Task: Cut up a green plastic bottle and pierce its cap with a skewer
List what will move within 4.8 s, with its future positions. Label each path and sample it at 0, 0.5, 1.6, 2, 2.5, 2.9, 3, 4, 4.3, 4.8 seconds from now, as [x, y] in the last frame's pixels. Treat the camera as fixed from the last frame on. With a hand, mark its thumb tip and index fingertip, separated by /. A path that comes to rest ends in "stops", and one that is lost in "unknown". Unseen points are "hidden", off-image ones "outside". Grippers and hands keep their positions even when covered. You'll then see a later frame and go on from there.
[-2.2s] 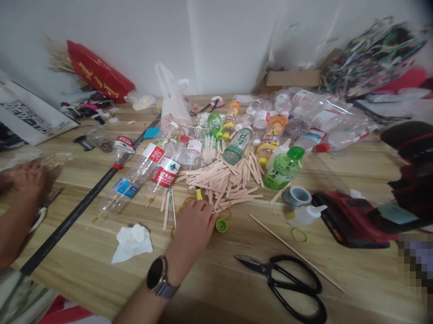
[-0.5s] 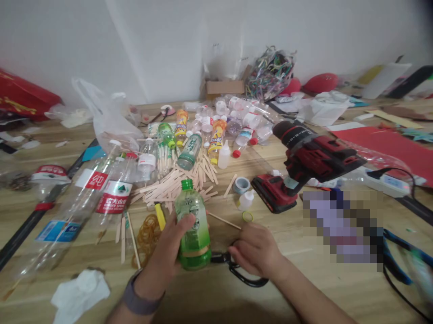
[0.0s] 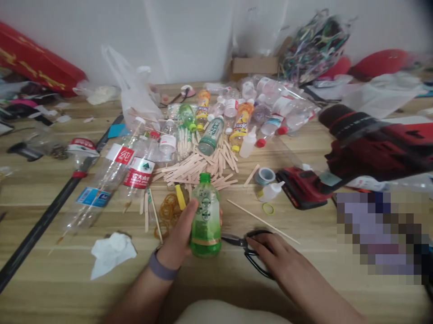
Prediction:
green plastic bottle: [206, 219] [198, 222] [217, 290] [211, 300] [206, 298] [205, 257] [206, 255] [216, 257] stops
black scissors: [252, 248] [267, 243] [237, 222] [241, 228] [265, 245] [315, 282] [307, 288] [271, 285] [283, 257] [284, 262]
left hand: [196, 194]/[213, 206] [180, 196]/[215, 205] [183, 246]/[232, 249] [185, 240]/[234, 260] [180, 241]/[228, 251] [188, 228]/[221, 237] [190, 231]/[222, 236] [221, 237]/[217, 227] [227, 242]/[217, 220] [224, 243]/[218, 228]
right hand: [273, 256]/[245, 240] [271, 248]/[261, 241] [244, 226]/[234, 215] [241, 225]/[236, 212] [255, 223]/[246, 210] [267, 250]/[255, 244] [268, 255]/[255, 246] [278, 256]/[250, 245] [262, 249]/[257, 262] [264, 246]/[255, 258]

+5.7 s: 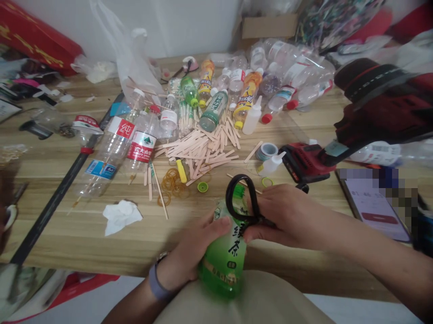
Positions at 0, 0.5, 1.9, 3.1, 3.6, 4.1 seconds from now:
green plastic bottle: [226, 243] [225, 241] hidden [227, 227] [222, 219] [213, 211]
black scissors: [248, 205] [248, 210] [252, 211] [277, 218] stops
right hand: [245, 235]/[259, 225] [236, 232]/[258, 229] [252, 206]/[255, 209] [238, 216]/[238, 228] [235, 220]/[228, 217] [231, 231]/[243, 251]

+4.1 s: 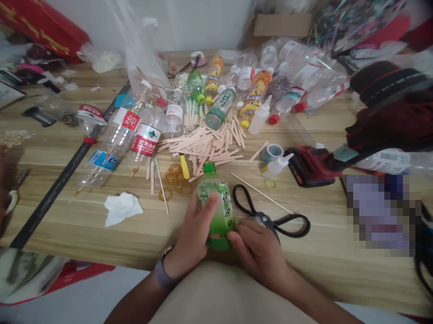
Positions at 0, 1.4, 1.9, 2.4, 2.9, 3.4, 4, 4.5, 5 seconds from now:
green plastic bottle: [216, 208] [226, 222] [230, 233] [230, 240] [229, 232] [229, 225] [229, 214] [221, 203] [208, 203]
left hand: [224, 203]/[223, 189] [223, 194]/[242, 206] [234, 202]/[243, 221] [233, 210]/[239, 227] [230, 197]/[255, 217] unknown
right hand: [236, 229]/[245, 249] [239, 248]/[233, 226] [236, 266]/[247, 250] [232, 287]/[251, 272] [232, 241]/[246, 259] [250, 312]/[266, 274] [305, 240]/[276, 241] [223, 227]/[239, 219] [225, 218]/[247, 238]

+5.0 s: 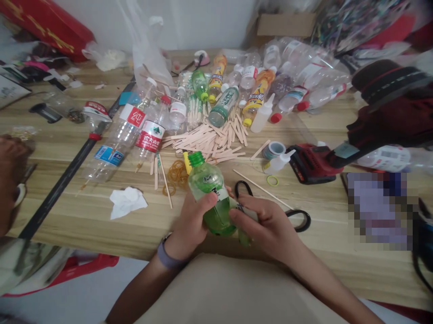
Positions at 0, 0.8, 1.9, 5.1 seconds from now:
right hand: [229, 210]/[250, 229] [239, 209]/[255, 238] [234, 195]/[227, 192] [240, 202]/[232, 199]

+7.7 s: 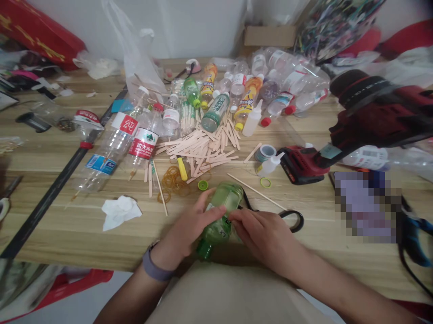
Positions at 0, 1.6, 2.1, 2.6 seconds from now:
green plastic bottle: [219, 217] [227, 215] stops
left hand: [227, 204]/[221, 190] [234, 207]/[233, 192] [235, 193]/[235, 185] [237, 195]/[228, 189]
right hand: [236, 218]/[231, 225] [243, 214]/[236, 219] [246, 211]/[240, 218] [238, 203]/[237, 218]

